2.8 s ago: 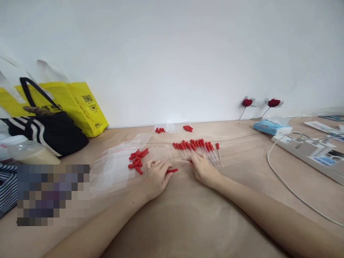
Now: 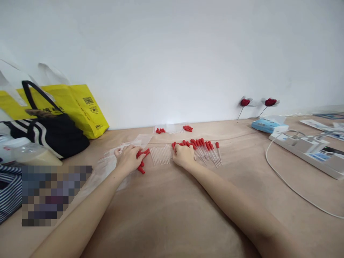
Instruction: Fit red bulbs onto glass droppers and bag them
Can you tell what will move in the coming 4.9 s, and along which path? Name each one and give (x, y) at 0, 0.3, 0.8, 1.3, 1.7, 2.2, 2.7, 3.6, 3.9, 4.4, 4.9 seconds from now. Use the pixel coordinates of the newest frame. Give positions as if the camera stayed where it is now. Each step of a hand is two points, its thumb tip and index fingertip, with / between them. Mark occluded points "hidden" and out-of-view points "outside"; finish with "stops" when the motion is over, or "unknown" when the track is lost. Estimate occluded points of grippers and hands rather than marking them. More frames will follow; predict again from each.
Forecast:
red rubber bulb: hidden hidden (140, 153) (170, 167) (176, 170) (175, 172) (178, 178) (175, 147) (173, 145) hidden hidden
glass dropper tube: hidden hidden hidden (186, 156) (185, 168) (185, 173) (186, 177) (179, 154) hidden hidden hidden
red rubber bulb: hidden hidden hidden hidden hidden hidden hidden hidden hidden (142, 155) (165, 157)
left hand: (144, 153)/(143, 153) (143, 152)/(143, 153) (144, 151)/(143, 153) (171, 168)/(172, 167) (176, 172)/(179, 170) (176, 172)/(178, 173) (180, 179)/(182, 181) (145, 153)/(146, 153) (144, 153)/(143, 155) (145, 154)/(144, 156) (163, 160)/(164, 158)
right hand: (176, 152)/(176, 152) (171, 152)/(174, 153) (169, 155)/(171, 156) (190, 158)/(186, 157) (201, 170)/(190, 169) (199, 175)/(188, 174) (197, 177)/(190, 178) (181, 157)/(180, 154) (176, 151)/(176, 152) (170, 152)/(171, 153) (177, 151)/(177, 149)

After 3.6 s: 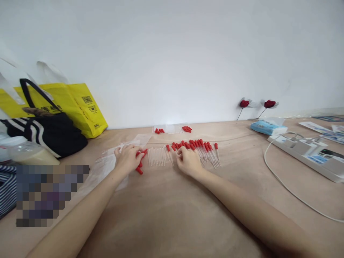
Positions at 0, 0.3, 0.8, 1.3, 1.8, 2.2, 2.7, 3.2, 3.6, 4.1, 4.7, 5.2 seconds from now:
red rubber bulb: hidden hidden (141, 155) (163, 158) (174, 174) (173, 171) (177, 176) (173, 176) (175, 178) (174, 179) (177, 146) hidden
glass dropper tube: hidden hidden hidden hidden (191, 165) (185, 171) (185, 175) (184, 174) (185, 176) (185, 177) (181, 153) hidden
left hand: (143, 153)/(144, 153) (143, 153)/(141, 155) (143, 154)/(142, 156) (161, 161)/(163, 158) (176, 175)/(177, 175) (175, 172)/(177, 172) (177, 176)/(180, 177) (179, 178)/(180, 173) (179, 178)/(179, 180) (180, 180)/(181, 180) (145, 152)/(145, 152) (144, 153)/(143, 152)
right hand: (180, 157)/(179, 155) (175, 152)/(175, 153) (169, 153)/(170, 154) (176, 151)/(176, 149) (209, 171)/(195, 164) (201, 177)/(188, 171) (201, 176)/(189, 176) (193, 173)/(188, 175) (192, 175)/(190, 177) (190, 176)/(189, 178) (180, 153)/(179, 151) (170, 150)/(172, 152)

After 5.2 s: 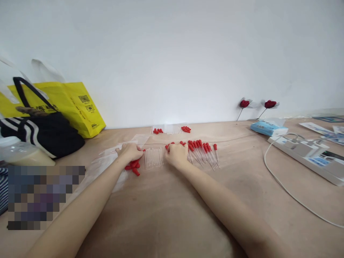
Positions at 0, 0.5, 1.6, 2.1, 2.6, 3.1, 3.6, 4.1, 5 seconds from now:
red rubber bulb: (144, 150) (144, 145) (172, 172) (169, 170) (171, 177) (172, 180) (180, 146) hidden hidden
glass dropper tube: hidden hidden (179, 176) (179, 169) (179, 176) (181, 177) (184, 154) hidden hidden
red rubber bulb: hidden hidden hidden hidden hidden hidden hidden (129, 150) (144, 148)
left hand: (142, 154)/(140, 153) (144, 149)/(143, 147) (173, 174)/(176, 172) (172, 172)/(175, 171) (173, 177)/(175, 179) (175, 179)/(176, 182) (148, 153)/(148, 151) (138, 152)/(134, 152) (143, 152)/(145, 145)
right hand: (169, 151)/(170, 153) (164, 154)/(164, 155) (186, 179)/(176, 175) (189, 175)/(181, 172) (191, 176)/(181, 176) (185, 178)/(181, 180) (184, 158)/(180, 154) (173, 153)/(174, 155) (163, 155)/(166, 156)

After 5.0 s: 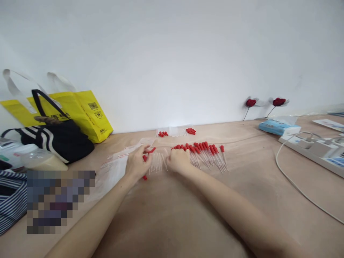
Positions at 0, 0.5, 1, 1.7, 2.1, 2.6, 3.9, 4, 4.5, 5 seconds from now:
red rubber bulb: (151, 150) (181, 179) (181, 174) (184, 181) (180, 178) (182, 175) (179, 148) hidden hidden hidden
glass dropper tube: hidden (198, 167) (190, 174) (191, 180) (190, 177) (191, 176) (182, 157) hidden hidden hidden
left hand: (150, 155)/(151, 147) (183, 182)/(185, 179) (182, 175)/(184, 176) (184, 182)/(187, 184) (186, 182)/(186, 179) (182, 176)/(185, 174) (143, 156)/(141, 156) (140, 157)/(139, 158) (144, 156)/(142, 157) (140, 157)/(139, 159)
right hand: (170, 157)/(172, 158) (207, 173)/(198, 170) (199, 179)/(192, 177) (200, 180)/(193, 182) (194, 178)/(190, 179) (194, 178)/(190, 178) (181, 157)/(180, 155) (177, 158)/(176, 155) (172, 158)/(173, 158) (165, 161)/(166, 162)

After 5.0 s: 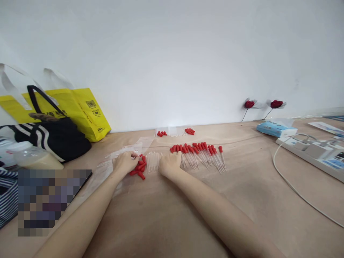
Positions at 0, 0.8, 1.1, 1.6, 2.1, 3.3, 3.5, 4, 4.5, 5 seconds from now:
red rubber bulb: (134, 158) (177, 173) (176, 173) (179, 180) (180, 183) (166, 151) stops
glass dropper tube: hidden (189, 172) (185, 173) (188, 179) (188, 182) hidden hidden hidden (171, 161) (171, 161)
red rubber bulb: hidden hidden hidden hidden hidden (144, 159) (145, 158) (143, 155) (163, 161) (177, 174)
glass dropper tube: hidden hidden hidden hidden hidden hidden hidden hidden (187, 162) (187, 173)
left hand: (139, 156)/(137, 159) (179, 176)/(182, 174) (178, 175)/(181, 175) (181, 181)/(183, 184) (182, 183)/(183, 186) (139, 159)/(142, 161) (139, 163)/(144, 162) (144, 158)/(145, 156) (167, 162)/(168, 154) (180, 176)/(183, 173)
right hand: (163, 161)/(164, 162) (201, 176)/(191, 172) (195, 180)/(188, 178) (201, 179)/(191, 180) (193, 180)/(189, 183) (169, 159)/(170, 155) (168, 158)/(168, 156) (156, 161)/(159, 163) (191, 164)/(188, 165) (198, 177)/(188, 173)

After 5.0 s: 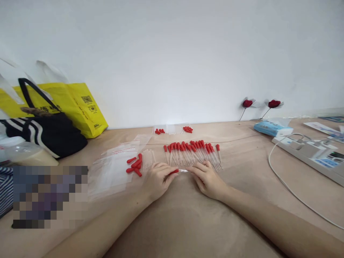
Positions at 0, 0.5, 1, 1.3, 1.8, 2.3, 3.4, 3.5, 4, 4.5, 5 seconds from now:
red rubber bulb: (174, 172) (174, 175) (175, 179) (175, 179) (189, 149) (190, 149) hidden hidden hidden hidden hidden
glass dropper tube: (184, 171) (183, 174) (183, 178) (183, 179) (195, 157) (195, 156) hidden hidden hidden hidden hidden
red rubber bulb: hidden hidden hidden hidden hidden (133, 159) (159, 160) (165, 164) (175, 173) (175, 174) (176, 177)
glass dropper tube: hidden hidden hidden hidden hidden hidden (170, 150) (179, 157) (184, 172) (183, 175) (184, 176)
left hand: (176, 174)/(179, 170) (177, 175)/(179, 178) (179, 179)/(179, 182) (178, 179)/(178, 182) (143, 155)/(144, 154) (135, 161)/(131, 164) (162, 162)/(161, 163) (167, 166)/(168, 165) (177, 176)/(179, 173) (177, 176)/(178, 178) (179, 178)/(179, 182)
right hand: (194, 174)/(185, 171) (195, 176)/(184, 176) (189, 178)/(184, 181) (187, 178)/(183, 180) (194, 155)/(192, 157) (193, 153)/(194, 153) (176, 156)/(173, 155) (186, 161)/(179, 161) (193, 175)/(186, 171) (192, 177)/(186, 179) (195, 176)/(186, 179)

